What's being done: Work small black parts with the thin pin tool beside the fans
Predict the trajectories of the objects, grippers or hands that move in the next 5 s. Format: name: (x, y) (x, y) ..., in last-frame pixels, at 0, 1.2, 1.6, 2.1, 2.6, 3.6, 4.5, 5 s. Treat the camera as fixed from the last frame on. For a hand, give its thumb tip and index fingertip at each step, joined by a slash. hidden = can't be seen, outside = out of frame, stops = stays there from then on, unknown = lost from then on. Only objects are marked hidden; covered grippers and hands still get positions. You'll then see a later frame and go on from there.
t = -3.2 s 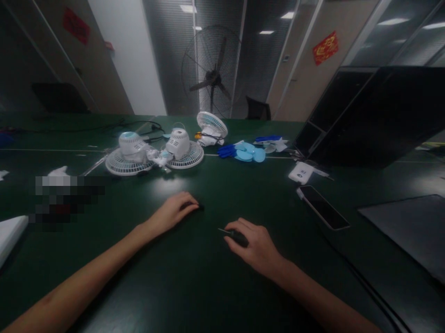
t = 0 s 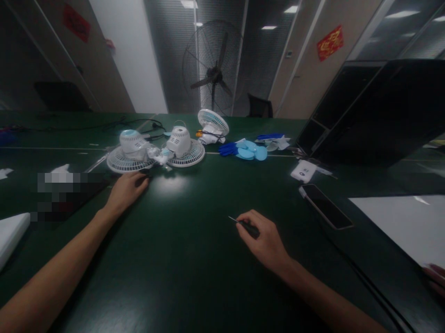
thin pin tool with black handle: (247, 227) (247, 227) (247, 227) (246, 226) (246, 227) (246, 227) (246, 228) (241, 238)
small black plastic part: hidden hidden hidden hidden hidden hidden (161, 185) (211, 231)
left hand: (150, 182)/(148, 178) (138, 179)/(138, 180) (132, 176)/(132, 176) (137, 178)/(135, 175) (138, 176)/(137, 172) (148, 178)/(146, 175) (166, 184)/(166, 182) (215, 237)/(222, 229)
right hand: (240, 225)/(237, 225) (241, 225)/(237, 226) (241, 226)/(238, 226) (241, 226)/(237, 226) (240, 226)/(237, 226) (240, 226)/(237, 226) (239, 226)/(236, 226) (237, 239)/(232, 238)

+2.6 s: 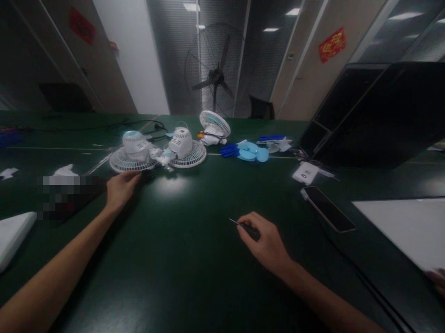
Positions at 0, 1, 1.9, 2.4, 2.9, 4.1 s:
thin pin tool with black handle: (248, 228) (248, 229) (247, 229) (242, 240) (243, 241) (244, 237)
small black plastic part: hidden hidden (163, 186) (213, 232) (212, 233) (178, 194)
left hand: (140, 177)/(139, 173) (150, 179)/(148, 176) (167, 185)/(168, 183) (216, 238)/(223, 230) (217, 240)/(224, 231) (176, 194)/(181, 192)
right hand: (241, 227)/(238, 227) (241, 228)/(238, 228) (240, 228)/(238, 227) (238, 241)/(234, 239) (238, 241)/(235, 242) (238, 237)/(234, 235)

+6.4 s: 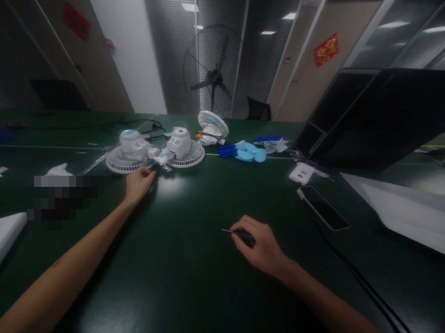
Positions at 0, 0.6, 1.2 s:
small black plastic part: (151, 185) (191, 198) (215, 227)
left hand: (155, 173)/(153, 176) (200, 204)/(201, 201) (220, 233)/(230, 220)

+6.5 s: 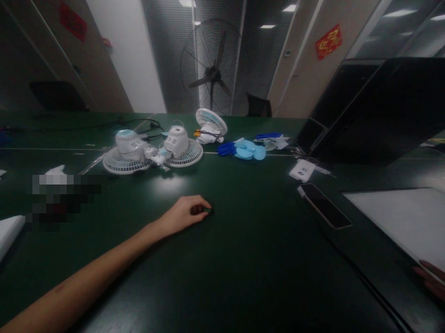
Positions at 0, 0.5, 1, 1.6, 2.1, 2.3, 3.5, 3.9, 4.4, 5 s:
thin pin tool with black handle: hidden (243, 236) (242, 233) (243, 238) (240, 235) (244, 231) (253, 230) stops
small black plastic part: (202, 210) (210, 225) (212, 227) (211, 228) (210, 226) (211, 226) (151, 180) (155, 178) (155, 179) hidden
tiny green circuit board: hidden (217, 225) (219, 227) (219, 226) hidden hidden (217, 214) (217, 214) (217, 214) (160, 171)
left hand: (206, 214)/(209, 210) (216, 232)/(222, 227) (220, 237)/(223, 233) (218, 240)/(228, 220) (217, 237)/(228, 216) (217, 236)/(228, 216) (161, 180)/(156, 178) (157, 178)/(160, 176) (200, 209)/(213, 204) (160, 174)/(160, 173)

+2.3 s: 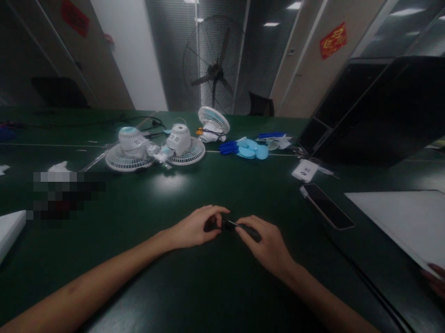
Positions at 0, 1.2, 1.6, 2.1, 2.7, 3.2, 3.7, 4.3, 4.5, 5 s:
thin pin tool with black handle: (247, 229) (256, 229) (256, 228) (256, 228) (256, 229) (255, 229) (255, 229) (248, 234) (249, 237) (245, 235)
small black plastic part: (214, 224) (153, 177) (157, 175) (158, 176) hidden hidden hidden hidden hidden hidden
small black plastic part: hidden hidden hidden hidden hidden hidden (155, 176) (210, 215) (215, 223) (217, 229)
tiny green circuit board: hidden (219, 212) (219, 212) (219, 212) (162, 168) hidden hidden hidden hidden hidden
left hand: (219, 234)/(231, 214) (163, 177)/(158, 176) (159, 176)/(162, 173) (202, 207)/(216, 202) (163, 172)/(162, 171) (156, 174)/(156, 170) (158, 176)/(156, 174) (212, 219)/(218, 211) (221, 230)/(227, 220) (224, 239)/(233, 224)
right hand: (240, 230)/(235, 228) (248, 227)/(243, 226) (248, 226)/(243, 226) (248, 226)/(243, 225) (248, 227)/(243, 227) (248, 227)/(243, 227) (248, 227)/(242, 226) (242, 234)/(240, 232) (243, 237)/(241, 236) (238, 235)/(236, 233)

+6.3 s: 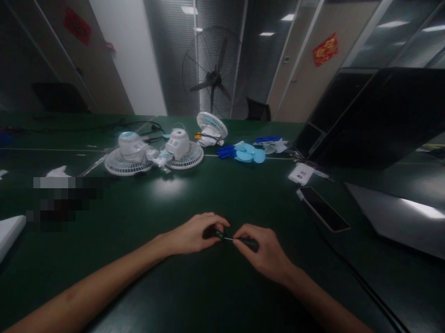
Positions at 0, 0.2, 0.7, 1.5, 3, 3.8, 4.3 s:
thin pin tool with black handle: (244, 242) (243, 241) (247, 236) (255, 228) (253, 229) (298, 201) hidden
small black plastic part: (214, 232) (213, 231) (214, 224) (200, 195) (156, 182) hidden hidden
left hand: (218, 242)/(231, 227) (219, 240)/(230, 225) (218, 232)/(227, 215) (201, 199)/(205, 194) (157, 180)/(157, 181) (159, 182)/(160, 180) (160, 183)/(161, 179)
right hand: (237, 241)/(236, 243) (236, 242)/(234, 243) (241, 234)/(237, 233) (247, 226)/(244, 224) (246, 228)/(242, 226) (290, 202)/(291, 209) unknown

